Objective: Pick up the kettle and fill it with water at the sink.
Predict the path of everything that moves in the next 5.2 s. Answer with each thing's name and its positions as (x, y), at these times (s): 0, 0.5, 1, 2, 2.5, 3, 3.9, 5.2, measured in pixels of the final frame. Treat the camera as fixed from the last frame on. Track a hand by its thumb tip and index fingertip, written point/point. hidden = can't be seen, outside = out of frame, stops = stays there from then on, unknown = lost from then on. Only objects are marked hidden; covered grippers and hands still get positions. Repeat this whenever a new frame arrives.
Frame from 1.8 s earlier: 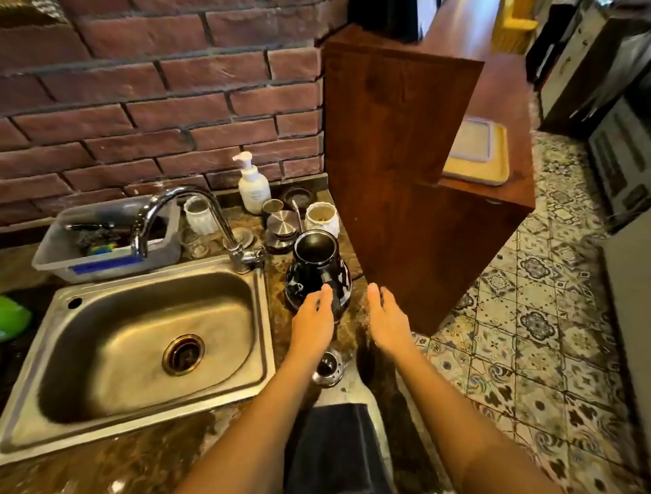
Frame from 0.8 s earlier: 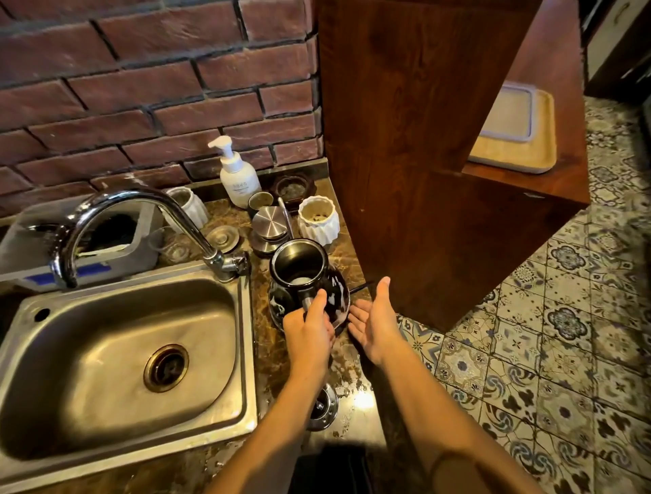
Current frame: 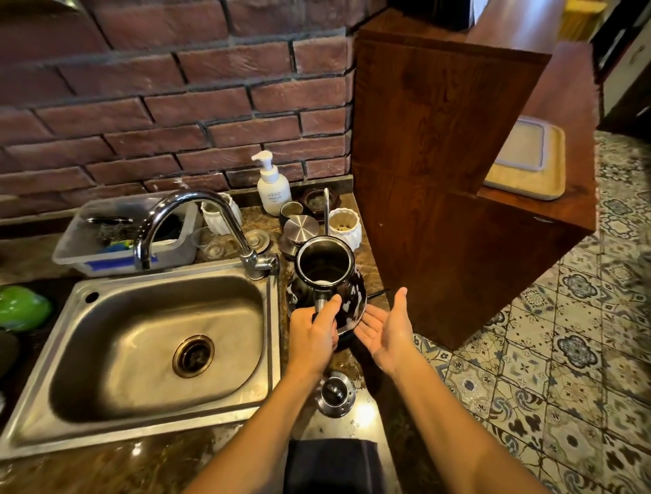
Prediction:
black gooseneck kettle: (327, 287) (272, 331) (172, 411) outside outside outside (16, 446) (137, 309)
left hand: (338, 298)/(334, 333) (288, 343)/(279, 390) (194, 427)/(184, 479) outside outside outside (39, 453)/(58, 470) (152, 301)/(170, 316)
right hand: (398, 289)/(355, 308) (362, 319)/(320, 340) (291, 367)/(251, 398) (183, 464)/outside (167, 479)/outside (167, 483)/outside (173, 405)/(143, 433) (285, 265)/(284, 261)

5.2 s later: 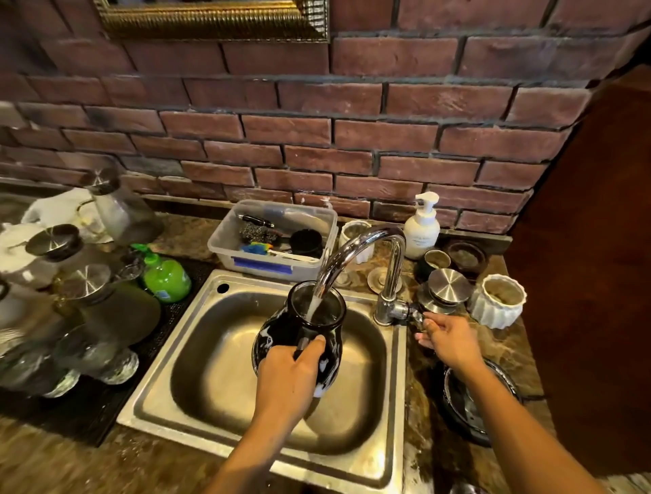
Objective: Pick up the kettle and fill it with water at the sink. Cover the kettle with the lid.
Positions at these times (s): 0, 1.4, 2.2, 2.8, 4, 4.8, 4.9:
black gooseneck kettle: (300, 336) (296, 341) (295, 342) (294, 337) (247, 390) outside outside
left hand: (320, 335)/(327, 354) (314, 343)/(319, 369) (310, 343)/(315, 360) (305, 336)/(311, 359) (244, 404)/(241, 446) outside outside
right hand: (427, 323)/(424, 316) (425, 321)/(423, 314) (426, 321)/(424, 315) (403, 322)/(417, 317) (311, 431)/(283, 441) outside outside

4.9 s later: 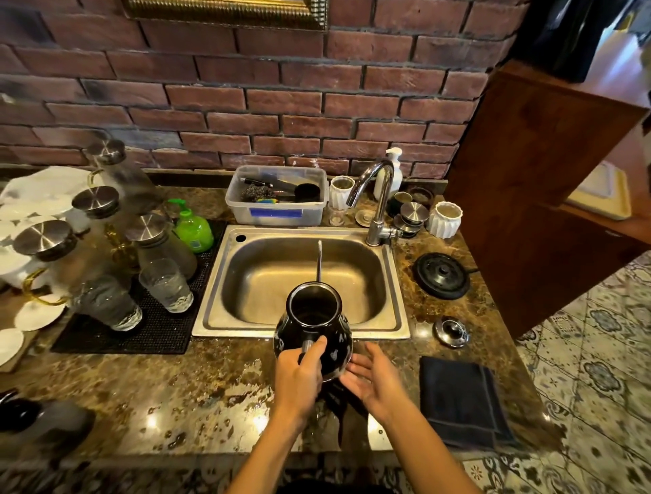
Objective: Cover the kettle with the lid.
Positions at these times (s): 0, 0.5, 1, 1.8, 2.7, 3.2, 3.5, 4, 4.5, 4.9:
black gooseneck kettle: (313, 330) (311, 365) (308, 369) (309, 360) stops
left hand: (325, 339)/(321, 375) (322, 383)/(309, 423) (317, 387)/(308, 426) (319, 372)/(315, 416) (313, 387)/(306, 403) (398, 348)/(402, 353) (439, 324)/(448, 325) (443, 315)/(454, 326) (441, 313)/(448, 325) (434, 306)/(435, 316)
right hand: (361, 344)/(343, 358) (361, 378)/(345, 389) (356, 380)/(338, 390) (354, 371)/(338, 380) (356, 370)/(347, 373) (405, 338)/(395, 339) (446, 323)/(443, 316) (460, 325)/(456, 319) (464, 323)/(459, 318) (461, 314)/(457, 307)

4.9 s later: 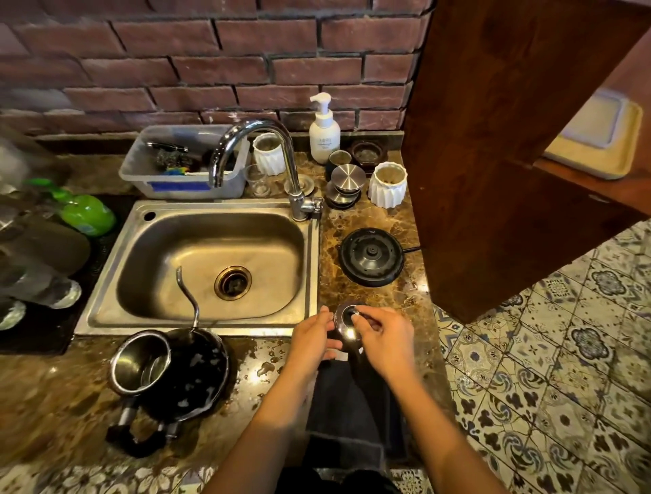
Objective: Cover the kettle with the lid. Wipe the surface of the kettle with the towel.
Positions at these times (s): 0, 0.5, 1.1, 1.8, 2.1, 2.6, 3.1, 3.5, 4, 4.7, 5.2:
round steel kettle lid with black knob: (350, 322) (285, 329) (176, 344) (125, 363) (126, 363) (132, 361) (134, 359) (135, 359) stops
left hand: (326, 307)/(334, 315) (250, 320)/(271, 324) (142, 344)/(160, 344) (90, 372)/(115, 367) (90, 371)/(115, 369) (110, 382)/(119, 345) (112, 383)/(120, 350) (112, 382)/(121, 352) (109, 391)/(114, 350) (332, 455)/(336, 405) (326, 478)/(336, 428)
right hand: (356, 316)/(354, 307) (293, 328)/(292, 314) (175, 346)/(174, 328) (118, 364)/(122, 347) (121, 363)/(123, 347) (124, 380)/(134, 353) (129, 381)/(142, 355) (128, 380)/(143, 358) (154, 395)/(165, 368) (347, 471)/(365, 413) (380, 493)/(366, 452)

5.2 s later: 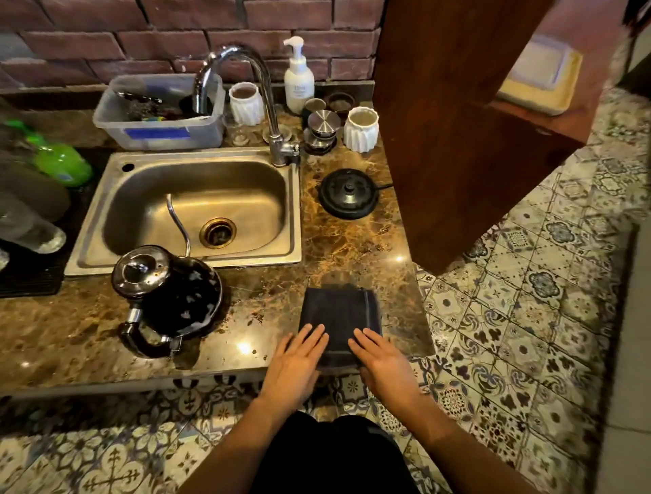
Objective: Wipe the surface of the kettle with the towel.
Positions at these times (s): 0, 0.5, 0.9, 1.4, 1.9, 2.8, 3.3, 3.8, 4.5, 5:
black gooseneck kettle: (170, 295) (170, 295) (170, 295) (170, 295) (172, 301) (163, 302) (166, 297) (166, 296) (155, 302) (158, 298)
dark gray towel: (341, 321) (323, 338) (285, 334) (236, 287) (190, 292) (179, 295) (204, 284) (197, 302) (185, 293) (205, 277)
left hand: (318, 373)/(324, 333) (297, 340)/(305, 325) (248, 303)/(258, 287) (165, 247)/(174, 229) (164, 243)/(179, 227) (152, 225)/(174, 235) (155, 225)/(171, 214) (154, 224)/(172, 220) (155, 225)/(164, 208) (150, 223)/(170, 219)
right hand: (365, 380)/(352, 349) (339, 342)/(337, 341) (281, 314)/(273, 314) (237, 264)/(226, 261) (184, 275)/(180, 287) (147, 303)/(182, 273) (182, 266)/(180, 269) (179, 306)/(210, 278) (163, 271)/(172, 254) (197, 277)/(202, 253)

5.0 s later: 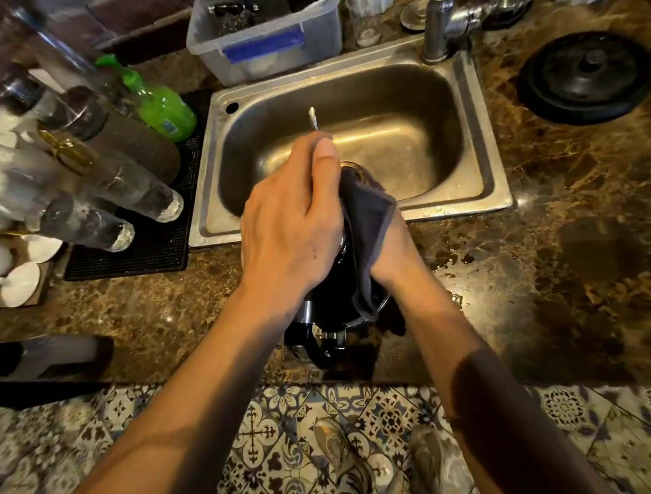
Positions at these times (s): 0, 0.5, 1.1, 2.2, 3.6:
black gooseneck kettle: (334, 280) (335, 275) (337, 281) (341, 266) hidden
dark gray towel: (364, 239) (375, 258) (363, 273) (352, 233) hidden
left hand: (319, 139)/(337, 137) (313, 138)/(335, 155) (316, 134)/(333, 148) (306, 130)/(321, 163) unknown
right hand: (358, 240)/(359, 202) (369, 240)/(363, 225) (344, 285)/(377, 236) (357, 206)/(334, 213) unknown

